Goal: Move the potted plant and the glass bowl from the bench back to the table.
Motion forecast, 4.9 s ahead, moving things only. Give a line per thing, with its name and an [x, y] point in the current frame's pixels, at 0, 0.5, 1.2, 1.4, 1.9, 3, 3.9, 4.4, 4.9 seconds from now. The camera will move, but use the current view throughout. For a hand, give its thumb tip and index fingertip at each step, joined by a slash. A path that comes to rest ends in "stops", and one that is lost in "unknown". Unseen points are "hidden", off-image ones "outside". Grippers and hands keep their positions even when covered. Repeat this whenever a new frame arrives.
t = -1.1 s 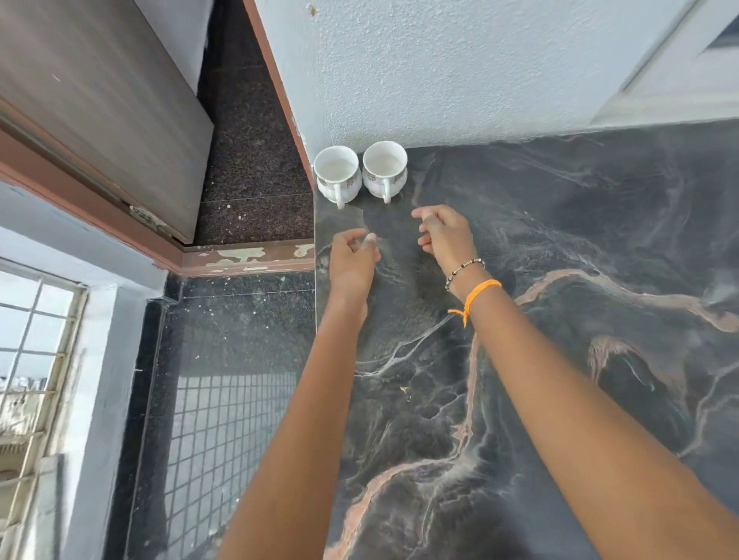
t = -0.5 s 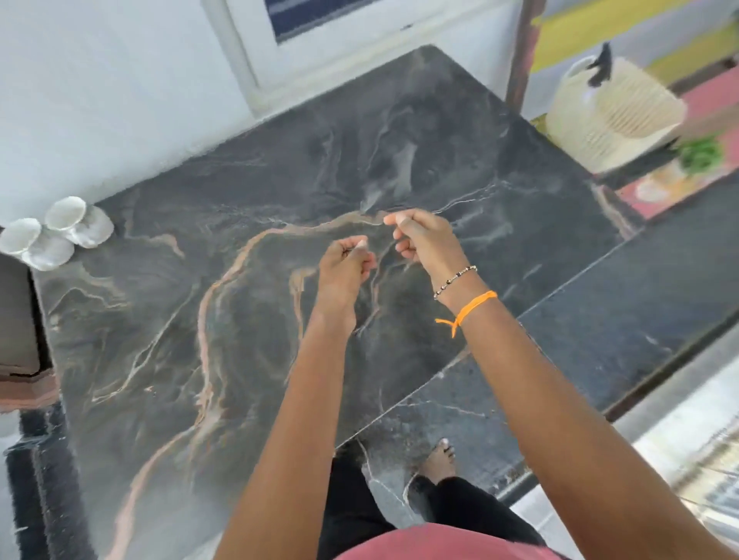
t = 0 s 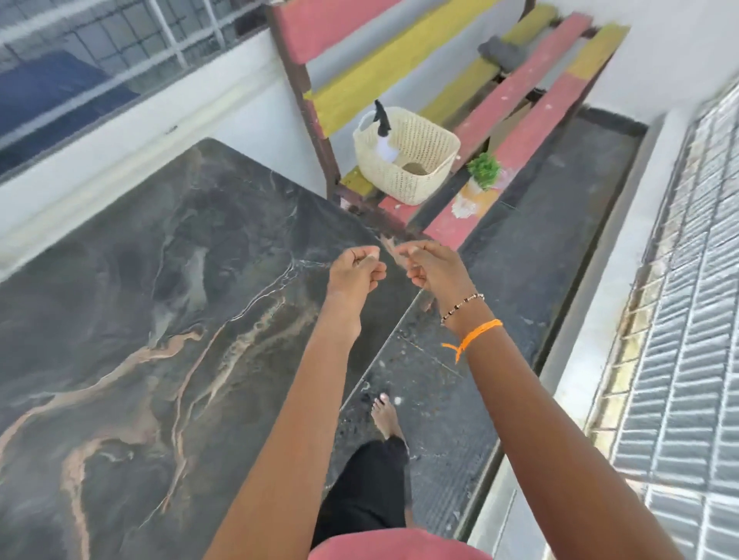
small green potted plant: [483, 172] [483, 172] [483, 172] [483, 172] [482, 171] [440, 155] [228, 235] [170, 171] [155, 150]
clear glass bowl: [501, 174] [501, 174] [501, 174] [501, 174] [494, 178] [456, 164] [277, 213] [221, 165] [204, 152]
left hand: [373, 256]/[378, 250] [459, 172]/[467, 168] [489, 187]/[479, 183] [483, 198]/[466, 188] [481, 194]/[473, 190] [445, 195]/[431, 177] [252, 278]/[226, 255] [195, 199]/[171, 189] [167, 191]/[148, 175]
right hand: [411, 252]/[396, 249] [496, 164]/[488, 162] [515, 175]/[512, 171] [513, 182]/[510, 176] [503, 185]/[508, 185] [469, 175]/[483, 167] [296, 215]/[304, 210] [242, 167]/[246, 161] [220, 152]/[227, 151]

